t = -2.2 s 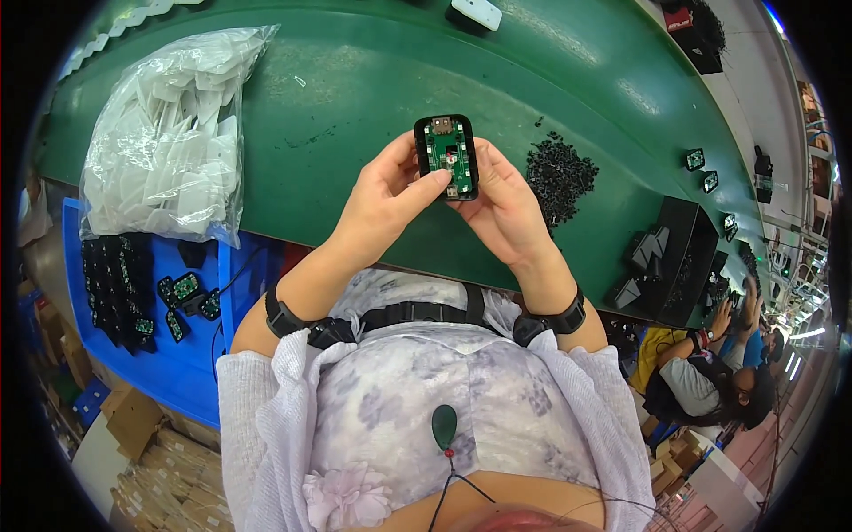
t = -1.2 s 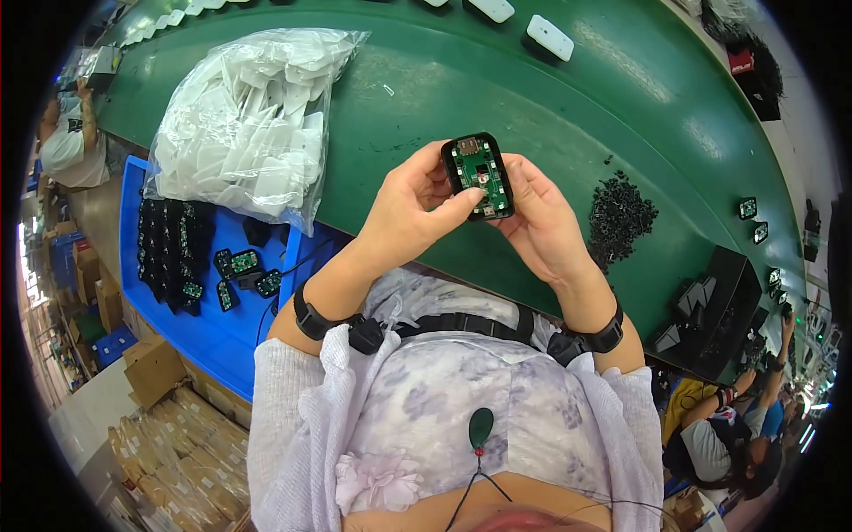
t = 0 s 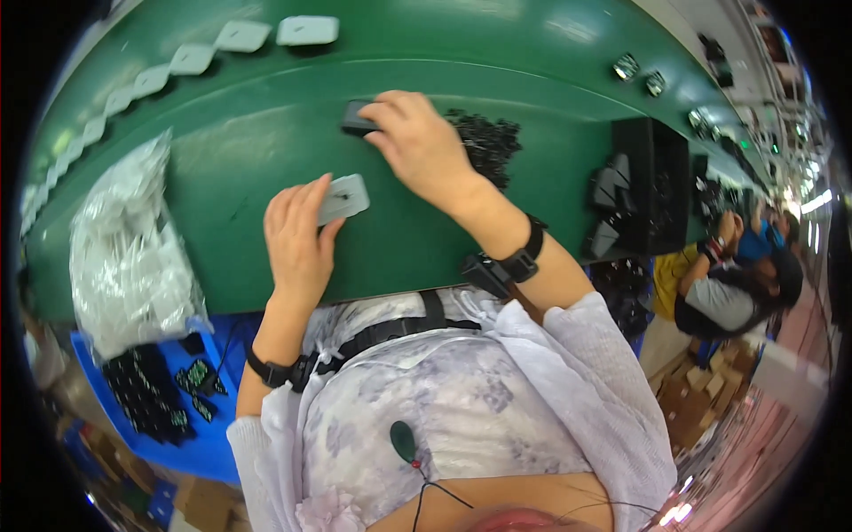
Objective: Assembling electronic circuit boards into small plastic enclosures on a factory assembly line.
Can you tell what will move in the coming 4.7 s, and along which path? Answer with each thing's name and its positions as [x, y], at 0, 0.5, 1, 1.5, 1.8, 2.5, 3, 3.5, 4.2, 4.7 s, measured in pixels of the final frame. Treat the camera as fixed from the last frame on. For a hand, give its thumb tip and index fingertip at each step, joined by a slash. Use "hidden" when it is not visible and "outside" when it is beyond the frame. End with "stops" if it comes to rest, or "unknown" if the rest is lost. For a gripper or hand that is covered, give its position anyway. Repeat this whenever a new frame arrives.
black enclosure with circuit board: [626, 66] [626, 66] [619, 69] [407, 99] [382, 189] [323, 221] [303, 178] [340, 107] [381, 25] [359, 24]
white plastic cover: [342, 198] [340, 190] [330, 198] [325, 209] [326, 215] [322, 196] [319, 181] [348, 121] [381, 17] [359, 14]
left hand: [332, 219]/[326, 175] [332, 210]/[329, 168] [316, 217]/[317, 181] [315, 230]/[311, 193] [310, 236]/[304, 194] [294, 243]/[306, 206] [301, 208]/[306, 194] [281, 197]/[285, 174] [148, 230]/[138, 218] [128, 269]/[114, 243]
right hand: [376, 136]/[371, 113] [379, 136]/[380, 104] [613, 37]/[633, 52] [420, 112]/[392, 71] [404, 202]/[379, 174] [345, 226]/[317, 204] [317, 187]/[304, 147] [340, 117]/[343, 64] [368, 15]/[364, 4] [437, 41]/[437, 32]

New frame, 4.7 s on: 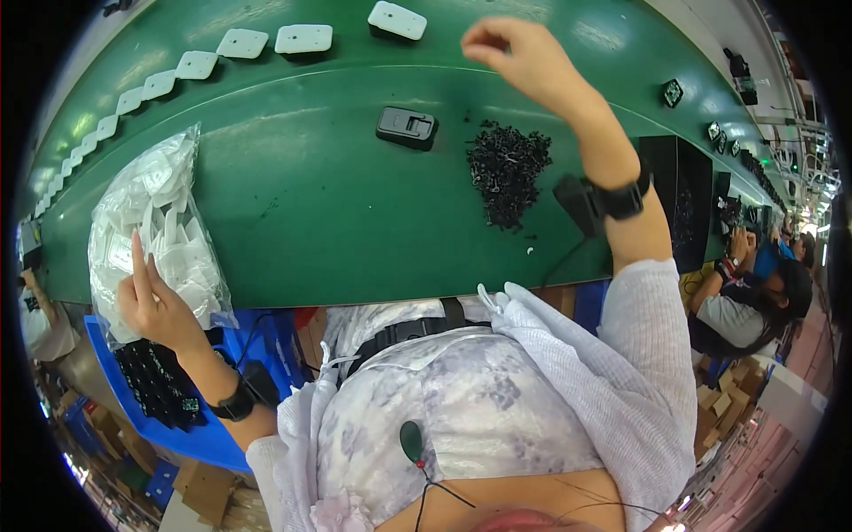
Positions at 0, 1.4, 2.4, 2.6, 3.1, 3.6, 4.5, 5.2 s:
white plastic cover: [145, 259] [349, 198] [381, 196] [389, 194] [445, 163] [455, 166] hidden hidden
small black plastic button: hidden [354, 199] hidden hidden [443, 159] [452, 162] hidden hidden
left hand: [149, 260]/[135, 235] [340, 216]/[320, 180] [367, 213]/[366, 208] [378, 215]/[380, 207] [64, 276]/[40, 293] [66, 256]/[43, 269] unknown
right hand: [469, 50]/[468, 40] [371, 203]/[376, 198] [387, 205]/[398, 186] [393, 201]/[408, 192] [448, 165]/[459, 158] [453, 167]/[463, 163] [440, 190]/[451, 181] [461, 204]/[467, 196]

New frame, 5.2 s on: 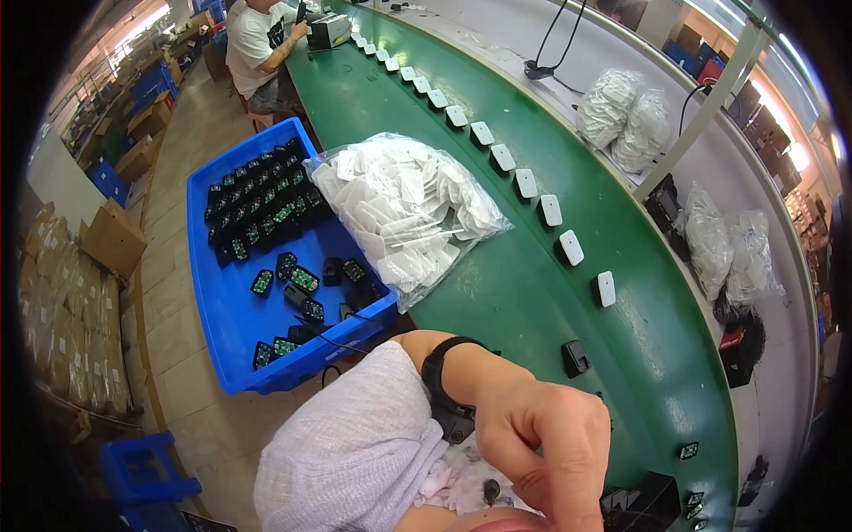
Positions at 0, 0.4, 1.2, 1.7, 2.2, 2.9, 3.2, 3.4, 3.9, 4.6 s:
black enclosure with circuit board: [575, 358] [575, 358] [575, 358] [575, 358] [575, 358] [575, 358] [575, 358] [575, 358] [561, 342] [531, 349]
white plastic cover: hidden hidden hidden [567, 406] [554, 378] [512, 318] [516, 309] [518, 310] [526, 347] hidden
small black plastic button: hidden hidden hidden hidden hidden hidden [523, 310] [524, 321] [527, 349] hidden
left hand: outside [580, 509]/outside [612, 426]/[632, 428] [568, 397]/[577, 392] [555, 356]/[563, 361] [513, 341]/[527, 308] [511, 329]/[531, 295] [518, 329]/[537, 291] [508, 348]/[540, 326] [496, 343]/[526, 336]
right hand: [557, 413]/[563, 413] [552, 414]/[560, 412] [557, 411]/[565, 403] [559, 406]/[562, 408] [602, 411]/[612, 394] [665, 498]/[675, 490] [625, 490]/[639, 495] [601, 454]/[625, 446] [558, 360]/[572, 340] [531, 366]/[537, 342]

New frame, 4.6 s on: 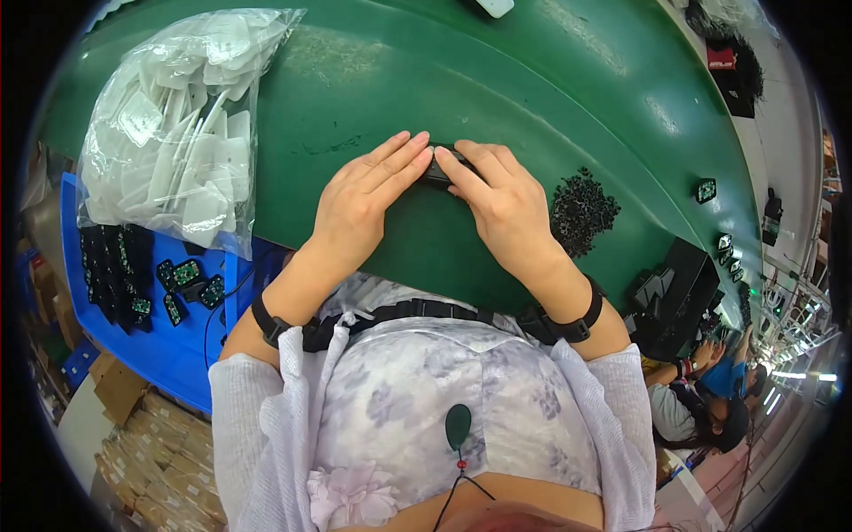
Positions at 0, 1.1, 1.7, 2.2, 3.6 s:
black enclosure with circuit board: [446, 168] [508, 171] [568, 57] [570, 51] [582, 55]
white plastic cover: hidden [501, 194] [569, 51] [577, 46] [588, 50]
white plastic cover: hidden hidden hidden [287, 108] [517, 217]
left hand: [392, 184]/[426, 150] [480, 209]/[472, 187] [220, 116]/[205, 109] [267, 109]/[283, 84] [502, 214]/[516, 200]
right hand: [462, 185]/[448, 152] [502, 195]/[516, 146] [564, 42]/[564, 30] [581, 31]/[583, 28] [586, 215]/[593, 216]

